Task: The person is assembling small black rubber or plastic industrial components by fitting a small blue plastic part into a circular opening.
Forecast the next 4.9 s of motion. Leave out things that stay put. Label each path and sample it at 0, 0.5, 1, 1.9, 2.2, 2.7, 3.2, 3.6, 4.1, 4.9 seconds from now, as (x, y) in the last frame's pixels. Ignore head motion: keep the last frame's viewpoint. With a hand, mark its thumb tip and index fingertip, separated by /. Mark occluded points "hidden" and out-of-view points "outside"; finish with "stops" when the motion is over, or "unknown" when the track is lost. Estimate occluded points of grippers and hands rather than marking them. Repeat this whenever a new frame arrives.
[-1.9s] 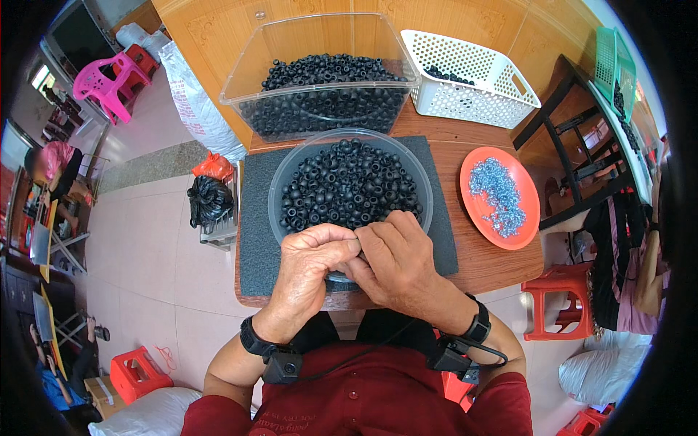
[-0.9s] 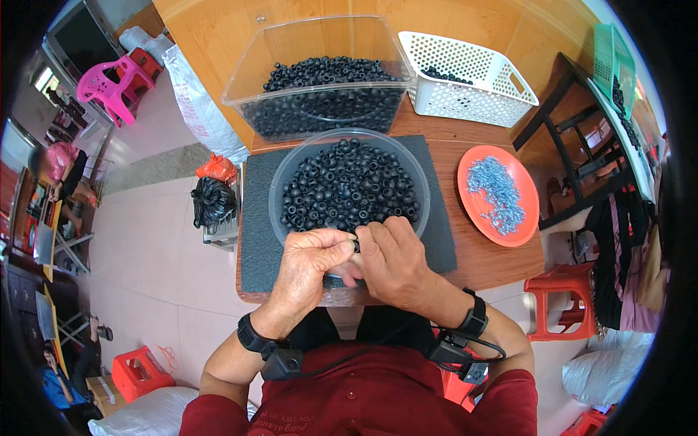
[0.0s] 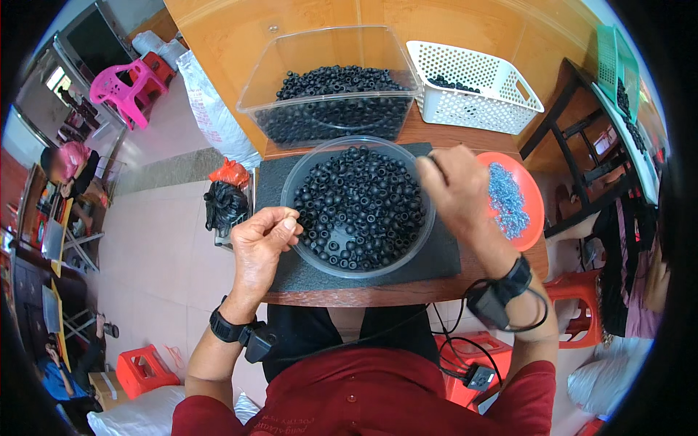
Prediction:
small black round component: (432, 159) (469, 52) hidden hidden hidden hidden hidden hidden hidden hidden
small black round component: hidden hidden hidden hidden hidden (338, 233) (341, 242) (344, 243) (346, 242) (351, 244)
left hand: (293, 220)/(298, 216) (334, 255)/(343, 246) (328, 253)/(331, 250) (332, 240)/(339, 236) (330, 252)/(339, 245) (340, 238)/(335, 230) (343, 241)/(343, 239) (346, 241)/(346, 240) stops
right hand: (424, 165)/(432, 164) (457, 52)/(474, 62) (473, 130)/(473, 129) (493, 222)/(494, 217) (491, 209)/(494, 200) (491, 212)/(490, 206) (492, 220)/(494, 212) (485, 220)/(487, 213) (487, 215)/(487, 211) (486, 213)/(485, 209)

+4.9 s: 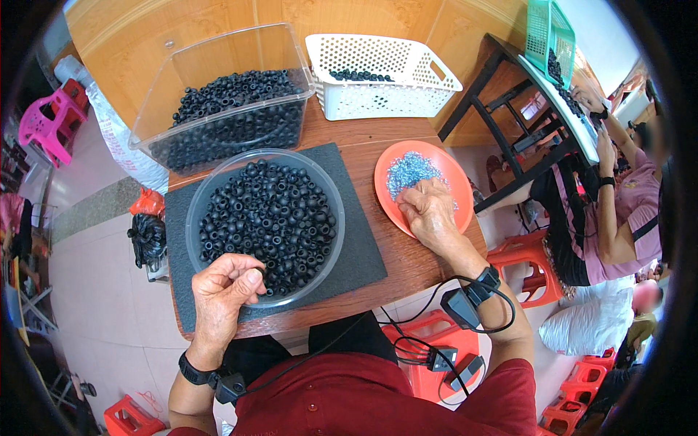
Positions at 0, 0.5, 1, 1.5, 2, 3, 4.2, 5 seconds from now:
small black round component: (261, 271) (262, 272) (262, 272) (262, 271) (261, 271) (258, 269) (262, 252) (260, 253)
right hand: (406, 205)/(404, 201) (402, 203)/(405, 200) (405, 202)/(404, 196) (407, 206)/(406, 202) (407, 210)/(406, 203) (417, 211)/(416, 205) (278, 262)/(278, 254) (274, 264)/(278, 251)

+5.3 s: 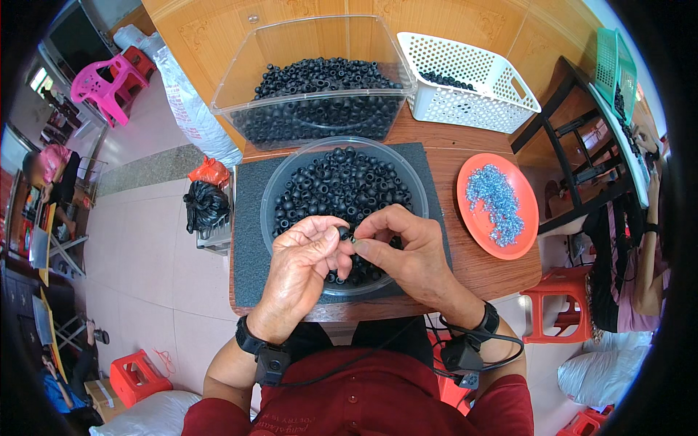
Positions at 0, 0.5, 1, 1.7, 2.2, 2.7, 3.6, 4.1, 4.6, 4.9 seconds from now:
small black round component: (342, 233) (347, 237) (335, 223) (273, 224) (278, 227) (281, 227) (328, 242) (337, 243) (341, 249) (344, 246)
left hand: (333, 229)/(345, 226) (339, 234)/(346, 229) (329, 222)/(339, 212) (264, 222)/(277, 216) (269, 227)/(281, 219) (271, 226)/(283, 219) (318, 242)/(328, 233) (331, 246)/(336, 233) (341, 250)/(345, 238) (341, 249)/(346, 237)
right hand: (358, 246)/(363, 236) (359, 245)/(363, 235) (344, 226)/(350, 221) (339, 237)/(328, 237) (319, 246)/(322, 243) (321, 251)/(324, 245) (343, 251)/(343, 235) (349, 251)/(348, 237) (359, 250)/(352, 241) (357, 249)/(356, 239)

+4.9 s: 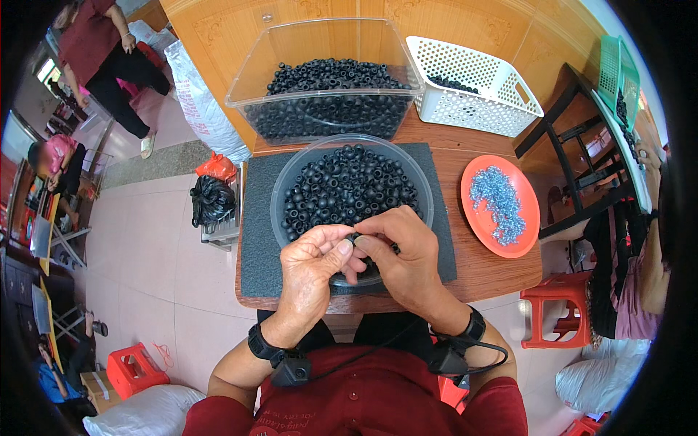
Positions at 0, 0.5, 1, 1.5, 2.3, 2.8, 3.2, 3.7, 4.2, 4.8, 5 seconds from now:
small black round component: (352, 239) (357, 244) (359, 242) (360, 241) (416, 164) hidden hidden hidden hidden hidden hidden
small black round component: hidden hidden hidden hidden hidden hidden hidden hidden (336, 237) (352, 239) (351, 243)
left hand: (349, 241)/(353, 230) (349, 241)/(356, 238) (349, 236)/(355, 236) (350, 236)/(364, 245) (294, 208)/(301, 201) (327, 250)/(320, 248) (324, 249)/(320, 239) (323, 245)/(324, 238) (339, 242)/(337, 234) (346, 239)/(355, 230) (350, 244)/(356, 229)
right hand: (364, 242)/(364, 231) (370, 251)/(363, 231) (351, 253)/(358, 227) (361, 260)/(366, 231) (404, 173)/(417, 169) (473, 51)/(494, 46) (456, 190)/(454, 186) (457, 218)/(449, 213) (455, 212)/(450, 206) (366, 254)/(366, 242) (362, 251)/(361, 242)

